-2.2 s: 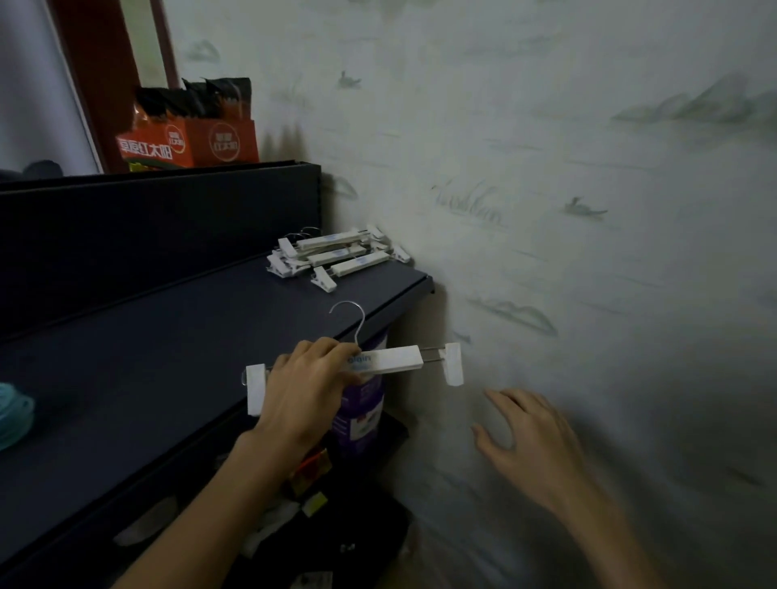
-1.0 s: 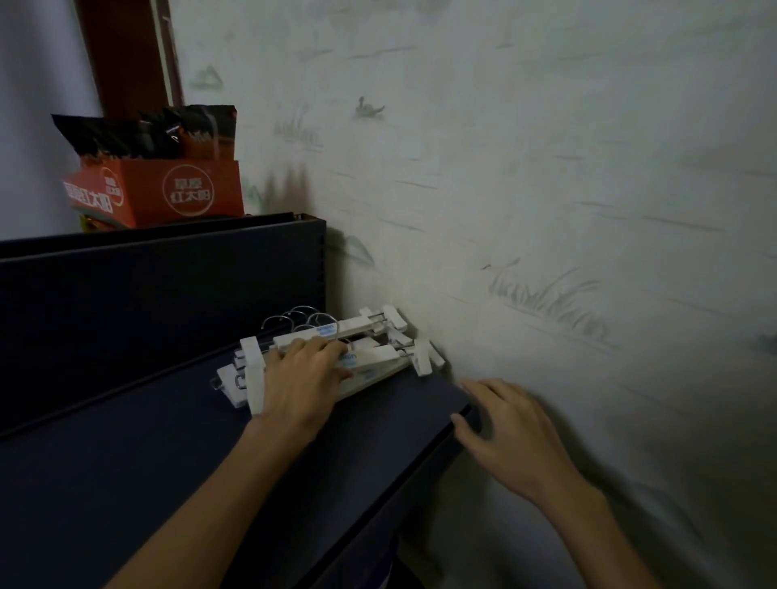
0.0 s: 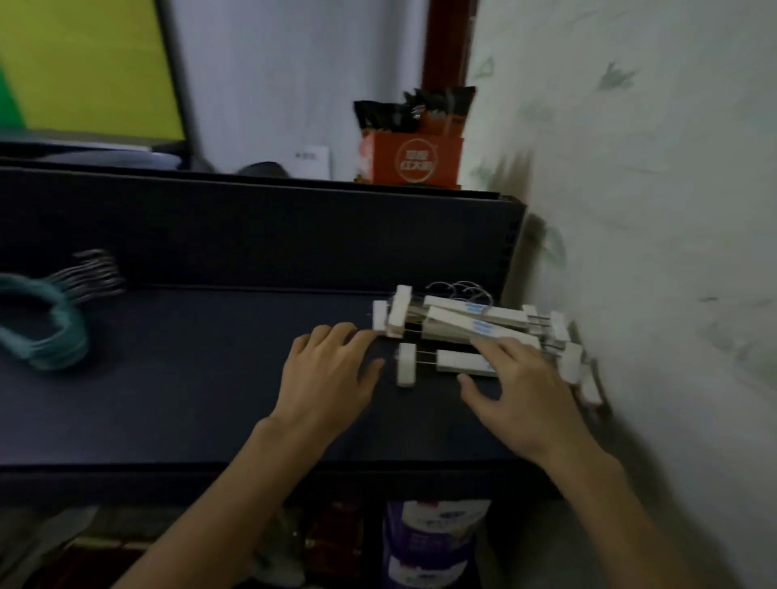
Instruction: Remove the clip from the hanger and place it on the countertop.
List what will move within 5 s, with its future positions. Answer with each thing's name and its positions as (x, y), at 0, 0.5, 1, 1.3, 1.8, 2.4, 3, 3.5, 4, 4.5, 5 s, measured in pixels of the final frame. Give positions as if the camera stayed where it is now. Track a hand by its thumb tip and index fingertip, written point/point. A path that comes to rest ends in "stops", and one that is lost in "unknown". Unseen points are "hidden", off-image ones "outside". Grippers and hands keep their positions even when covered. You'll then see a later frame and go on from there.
left hand: (379, 363)/(371, 335) (140, 452)/(125, 422) outside outside outside outside outside outside outside outside outside
right hand: (460, 375)/(471, 334) (240, 400)/(263, 340) outside outside outside outside outside outside outside outside outside

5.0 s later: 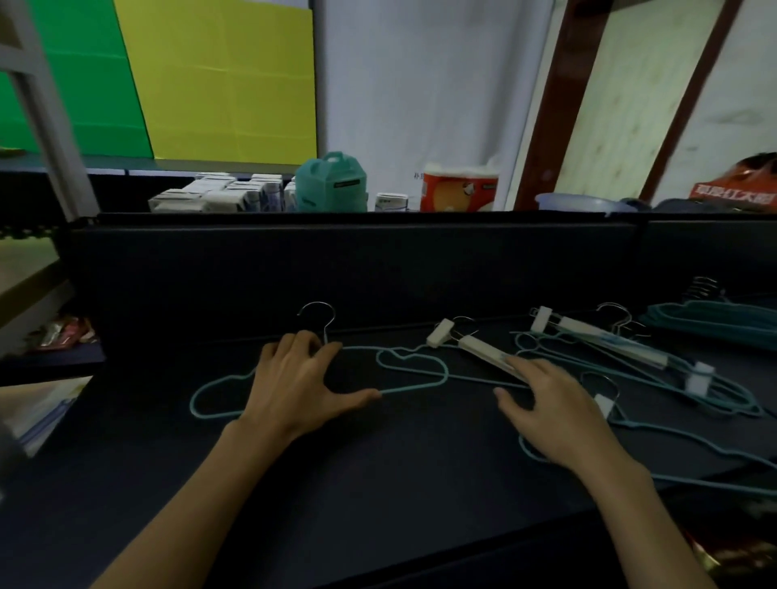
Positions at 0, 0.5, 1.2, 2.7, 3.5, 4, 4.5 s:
teal wire hanger: (321, 378) (353, 362) (382, 363) outside outside (775, 315) (776, 312)
white clip hanger: (512, 364) (516, 364) (596, 400) outside outside outside outside
left hand: (376, 392)/(335, 347) (408, 376)/(366, 333) (433, 381)/(399, 336) outside outside/(757, 305) outside/(747, 304) outside/(744, 303)
right hand: (494, 386)/(503, 349) (498, 365)/(500, 342) (589, 416)/(580, 378) outside outside outside outside

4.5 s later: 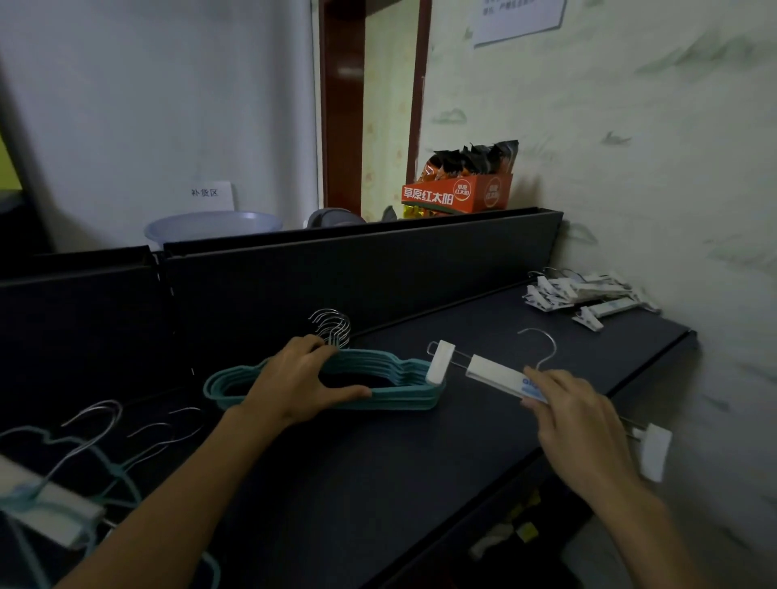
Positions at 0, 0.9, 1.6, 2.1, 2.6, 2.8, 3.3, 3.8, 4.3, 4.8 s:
teal wire hanger: (323, 373) (349, 371) hidden hidden hidden hidden hidden hidden hidden hidden
white clip hanger: (537, 389) (715, 475) outside (746, 351) (639, 297) (613, 274) (570, 265) (565, 268) (572, 267) (572, 267)
left hand: (369, 391)/(340, 348) (544, 423)/(513, 391) (703, 415)/(653, 392) (623, 328)/(597, 314) (550, 307)/(532, 294) (535, 302)/(516, 291) (527, 288)/(506, 280) (527, 290)/(507, 281) (541, 305)/(519, 297) (555, 337)/(526, 331)
right hand: (526, 406)/(526, 369) (710, 496)/(706, 453) outside (747, 367)/(736, 342) (641, 304)/(630, 286) (614, 280)/(603, 266) (569, 268)/(556, 257) (564, 273)/(550, 259) (582, 270)/(568, 254) (585, 288)/(570, 267)

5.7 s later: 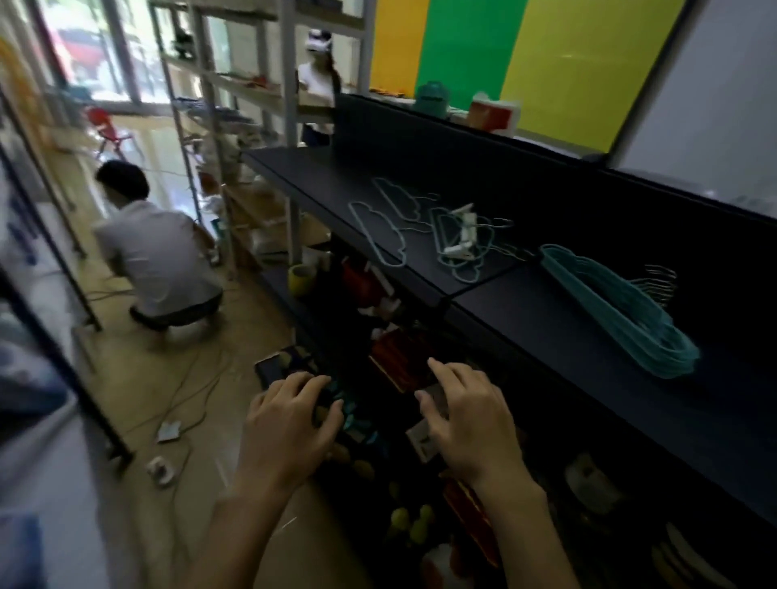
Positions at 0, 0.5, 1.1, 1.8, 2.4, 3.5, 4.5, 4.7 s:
teal wire hanger: (399, 200) (399, 200) (399, 200) (399, 200) (399, 200) (386, 196) (393, 225) (402, 248)
teal wire hanger: (379, 233) (379, 233) (379, 233) (379, 233) (379, 233) (371, 231) (345, 284) (350, 333)
left hand: (341, 405)/(327, 386) (262, 304)/(251, 298) (257, 233)/(253, 232) (325, 189)/(333, 188) (373, 187)/(391, 187) (372, 187)/(403, 193) (372, 224)/(419, 224) (380, 252)/(426, 253)
right hand: (419, 391)/(432, 354) (313, 298)/(324, 273) (286, 225)/(298, 208) (355, 194)/(385, 181) (365, 204)/(403, 200) (343, 198)/(390, 216) (319, 238)/(370, 262) (323, 278)/(376, 308)

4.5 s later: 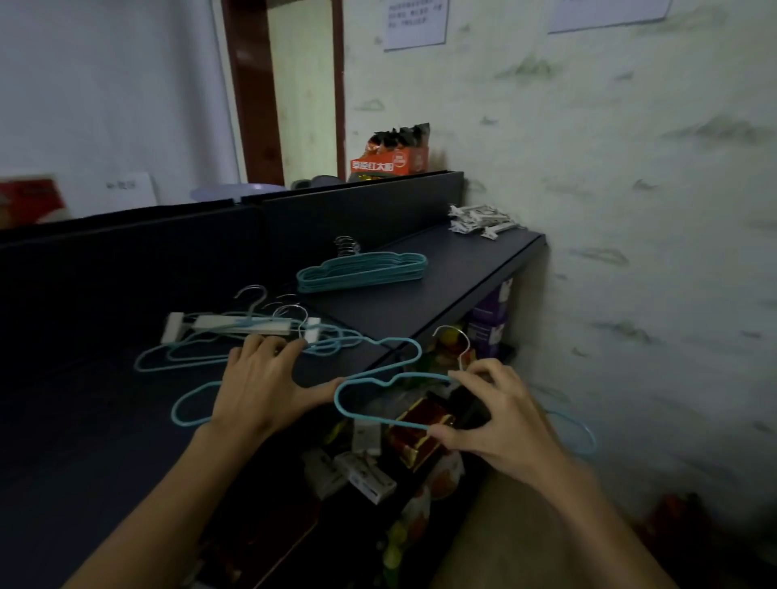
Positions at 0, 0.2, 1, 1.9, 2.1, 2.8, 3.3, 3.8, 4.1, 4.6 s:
teal wire hanger: (299, 375) (370, 359) (391, 280) (372, 254) (373, 256) (374, 253) hidden hidden hidden hidden
teal wire hanger: (461, 409) (522, 392) (493, 300) (444, 246) (438, 246) (409, 251) (374, 259) stops
left hand: (343, 382)/(299, 345) (417, 365)/(366, 342) (427, 281)/(386, 268) (390, 260)/(366, 246) (389, 267)/(364, 245) (357, 269)/(325, 242) (327, 278)/(296, 250) (324, 275)/(282, 262) (330, 299)/(288, 292) (286, 376)/(230, 375)
right hand: (431, 427)/(446, 369) (508, 401)/(511, 358) (488, 297)/(486, 277) (439, 240)/(433, 230) (433, 240)/(427, 230) (398, 250)/(393, 232) (361, 260)/(357, 242) (361, 261)/(357, 243) (375, 273)/(363, 254) (354, 325)/(335, 297)

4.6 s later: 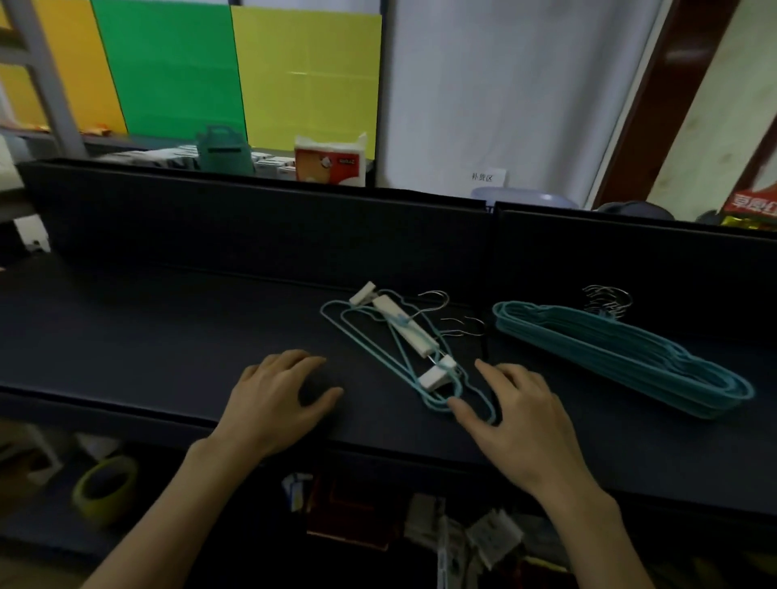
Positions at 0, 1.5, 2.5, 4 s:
teal wire hanger: (391, 346) (392, 333) (485, 363) (618, 348)
white clip hanger: (404, 325) (404, 325) (402, 326) (440, 320)
left hand: (342, 389)/(327, 354) (312, 307)/(323, 284) (394, 329)/(413, 316) (432, 325)/(448, 313)
right hand: (451, 396)/(473, 350) (369, 342)/(406, 304) (466, 378)/(508, 332) (601, 371)/(640, 331)

